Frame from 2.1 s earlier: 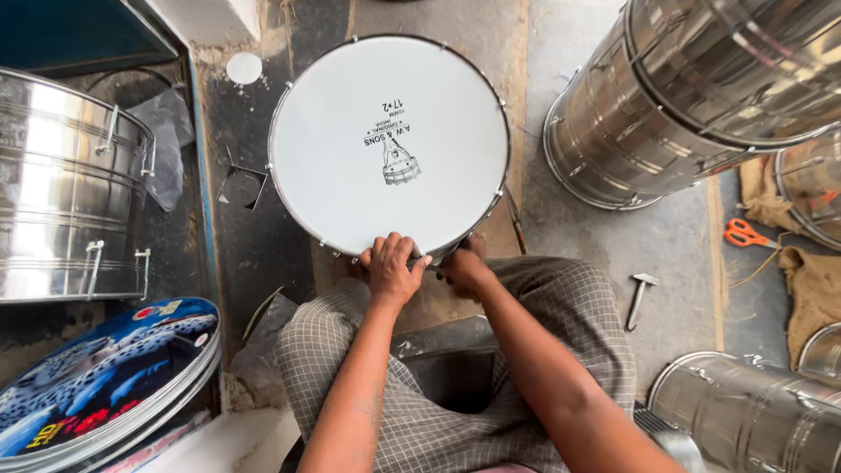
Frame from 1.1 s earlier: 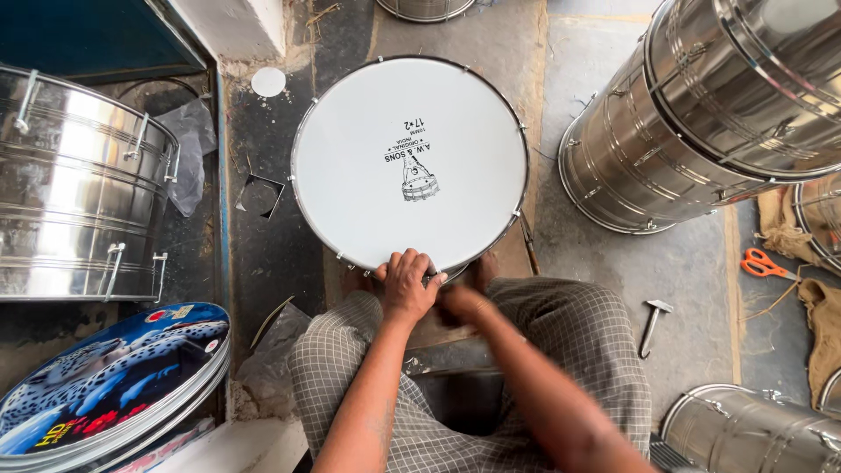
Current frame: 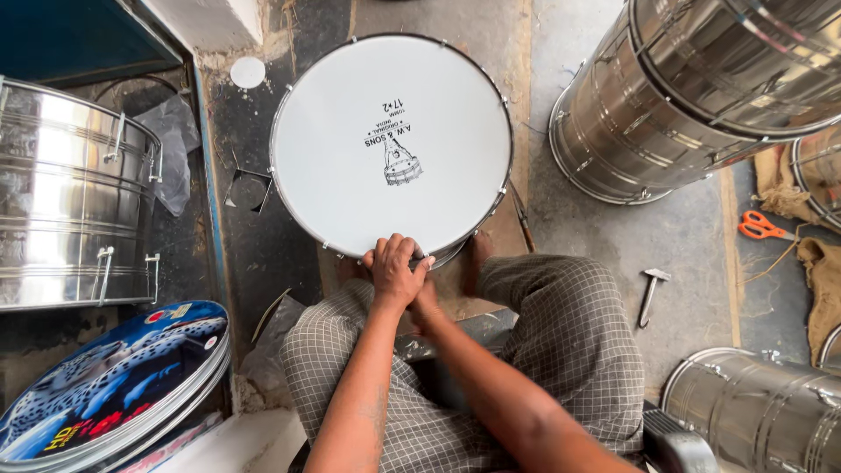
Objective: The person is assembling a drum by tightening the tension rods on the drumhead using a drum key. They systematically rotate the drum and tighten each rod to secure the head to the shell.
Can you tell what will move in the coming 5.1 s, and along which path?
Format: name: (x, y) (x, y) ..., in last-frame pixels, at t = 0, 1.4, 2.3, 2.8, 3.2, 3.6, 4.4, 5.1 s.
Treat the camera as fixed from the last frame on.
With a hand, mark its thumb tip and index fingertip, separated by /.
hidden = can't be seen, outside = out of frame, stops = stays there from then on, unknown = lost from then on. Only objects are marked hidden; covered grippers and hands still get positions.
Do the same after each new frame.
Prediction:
metal wrench: hidden (442, 265) (439, 268) (426, 294) (435, 277) (442, 263) (441, 273) (441, 284)
right hand: (403, 271)/(398, 272) (458, 275)/(456, 270) (446, 275)/(450, 277) (422, 297)/(416, 294) (411, 268)/(404, 266) (451, 266)/(457, 266) (411, 270)/(401, 271) (437, 294)/(432, 295)

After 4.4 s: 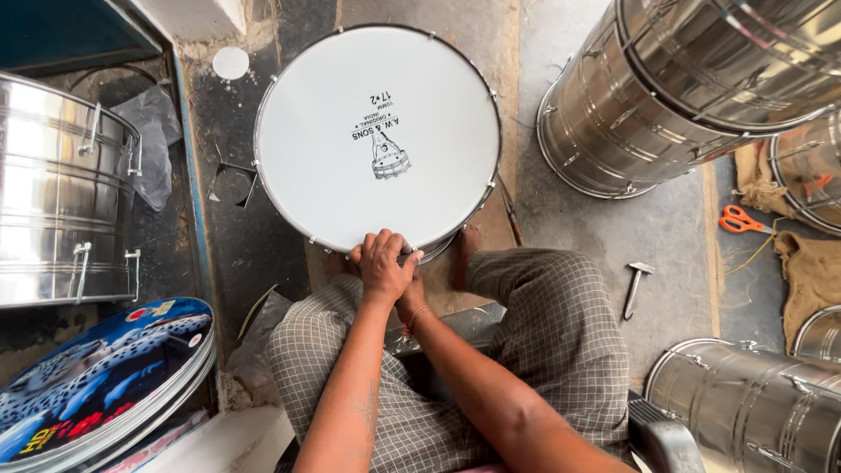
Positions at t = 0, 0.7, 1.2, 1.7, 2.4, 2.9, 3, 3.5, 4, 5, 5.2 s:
metal wrench: (432, 268) (432, 278) (446, 260) (461, 241) (503, 175) (486, 245) (478, 248) (441, 271) (417, 278) (421, 273) (423, 272)
left hand: (421, 254)/(402, 251) (422, 251)/(404, 250) (421, 253)/(404, 251) (408, 249)/(392, 244) (358, 243)/(350, 245) (375, 238)/(359, 226) (426, 253)/(414, 242) (430, 254)/(423, 243) (428, 253)/(420, 248) (425, 257)/(415, 248) (424, 258)/(415, 249)
right hand: (401, 265)/(391, 267) (428, 289)/(423, 290) (405, 273)/(399, 276) (460, 258)/(470, 242) (482, 181)/(493, 179) (475, 242)/(469, 253) (478, 245)/(467, 254) (435, 273)/(431, 280) (426, 261)/(421, 266) stops

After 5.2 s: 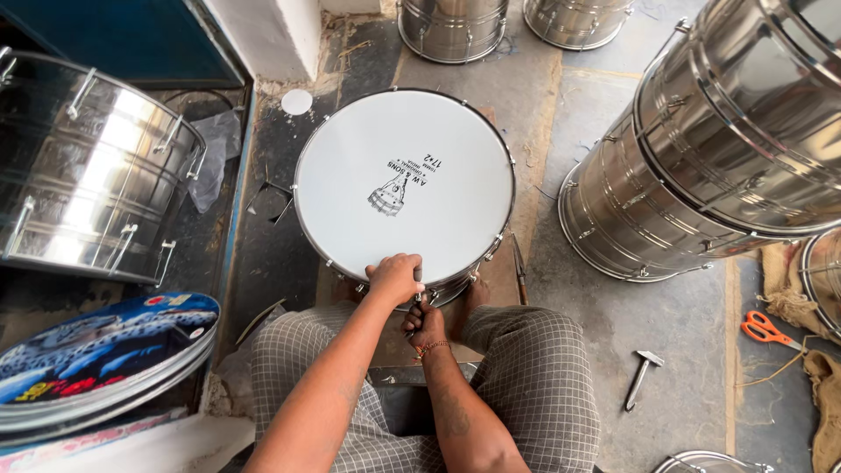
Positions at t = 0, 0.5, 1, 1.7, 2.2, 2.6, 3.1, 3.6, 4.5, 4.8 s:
metal wrench: (420, 306) (419, 304) (436, 298) hidden hidden hidden (439, 306) hidden hidden (417, 315)
right hand: (422, 294)/(420, 301) (427, 295)/(418, 300) (428, 301)/(423, 307) (395, 310)/(395, 290) (447, 311)/(447, 296) (406, 317)/(403, 321) (449, 319)/(450, 301) (402, 312)/(399, 314) (426, 324)/(424, 326) (406, 317)/(403, 317)

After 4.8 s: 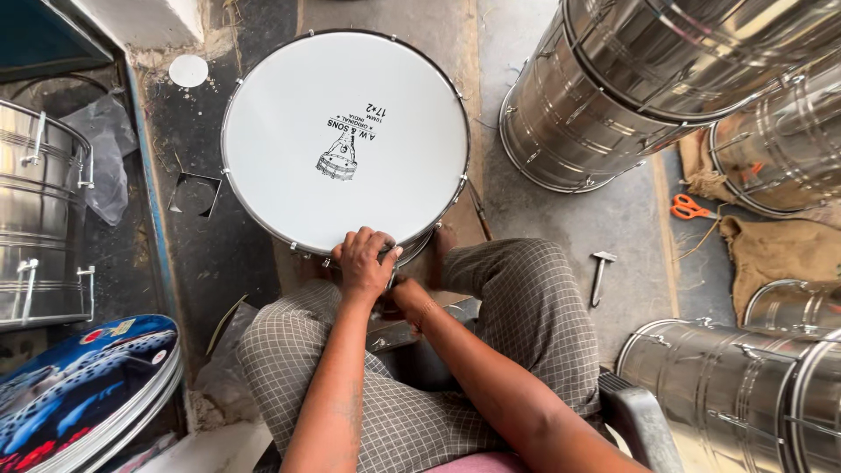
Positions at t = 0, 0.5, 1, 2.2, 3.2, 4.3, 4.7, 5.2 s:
metal wrench: (392, 282) (410, 263) (397, 287) (409, 291) hidden hidden (387, 286) (383, 277)
small dark drum key: (388, 247) (389, 247) (387, 248) (300, 259) (388, 253) (389, 248) (377, 251) (375, 252)
left hand: (400, 251)/(390, 244) (400, 252)/(391, 247) (399, 251)/(390, 246) (305, 247)/(309, 249) (402, 255)/(387, 252) (403, 250)/(388, 249) (393, 252)/(377, 253) (394, 253)/(376, 252)
right hand: (382, 288)/(378, 288) (413, 272)/(419, 266) (391, 293)/(386, 297) (405, 285)/(406, 297) (419, 259)/(422, 265) (412, 269)/(414, 269) (385, 290)/(379, 291) (377, 282)/(377, 281)

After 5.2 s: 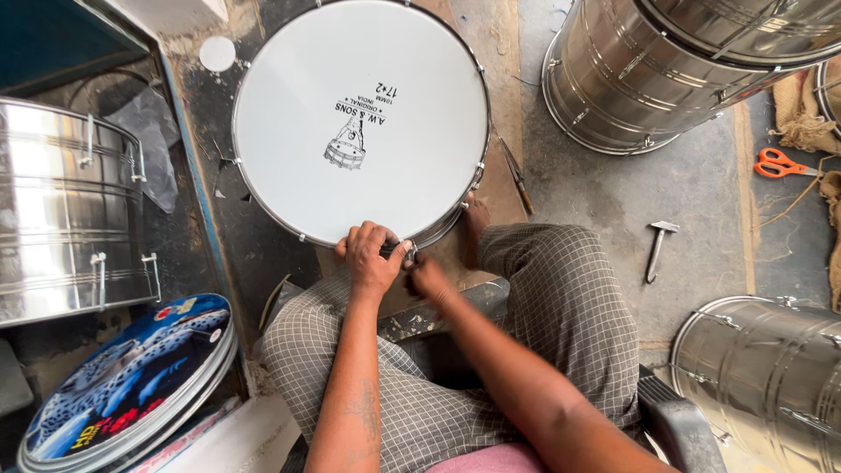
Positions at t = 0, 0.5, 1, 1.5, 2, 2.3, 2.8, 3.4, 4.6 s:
metal wrench: (410, 263) (423, 274) (419, 259) (413, 274) (424, 257) (430, 247) (411, 263) (446, 240) (442, 240)
right hand: (404, 268)/(405, 267) (418, 281)/(416, 279) (418, 260)/(417, 264) (409, 281)/(404, 282) (394, 257)/(394, 253) (436, 244)/(439, 245) (390, 270)/(390, 267) (445, 247)/(448, 244) (442, 246)/(442, 241)

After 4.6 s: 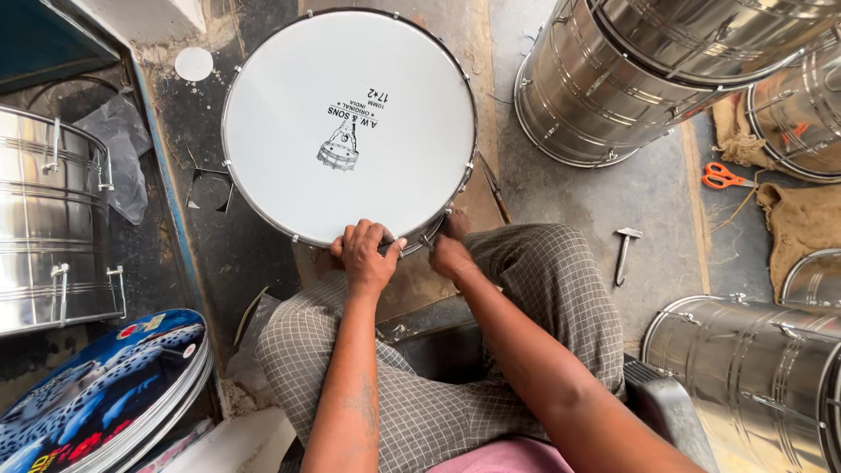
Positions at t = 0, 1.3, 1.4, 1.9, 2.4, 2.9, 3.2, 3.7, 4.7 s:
steel drum with white printed drumhead: (348, 129) (351, 126) (350, 128) (350, 128) (319, 137) (347, 127) (351, 125) stops
metal wrench: (428, 243) (405, 273) (402, 262) (400, 266) (398, 269) (396, 273) (404, 262) (416, 245) (413, 246)
left hand: (405, 241)/(388, 243) (408, 239)/(391, 240) (407, 239)/(389, 241) (408, 245)/(380, 249) (379, 242)/(360, 238) (403, 237)/(384, 239) stops
right hand: (429, 249)/(429, 244) (396, 283)/(390, 285) (383, 272)/(381, 273) (405, 275)/(409, 276) (397, 272)/(401, 272) (389, 285)/(386, 277) (378, 256)/(381, 254) (428, 245)/(429, 242) (421, 252)/(425, 254)

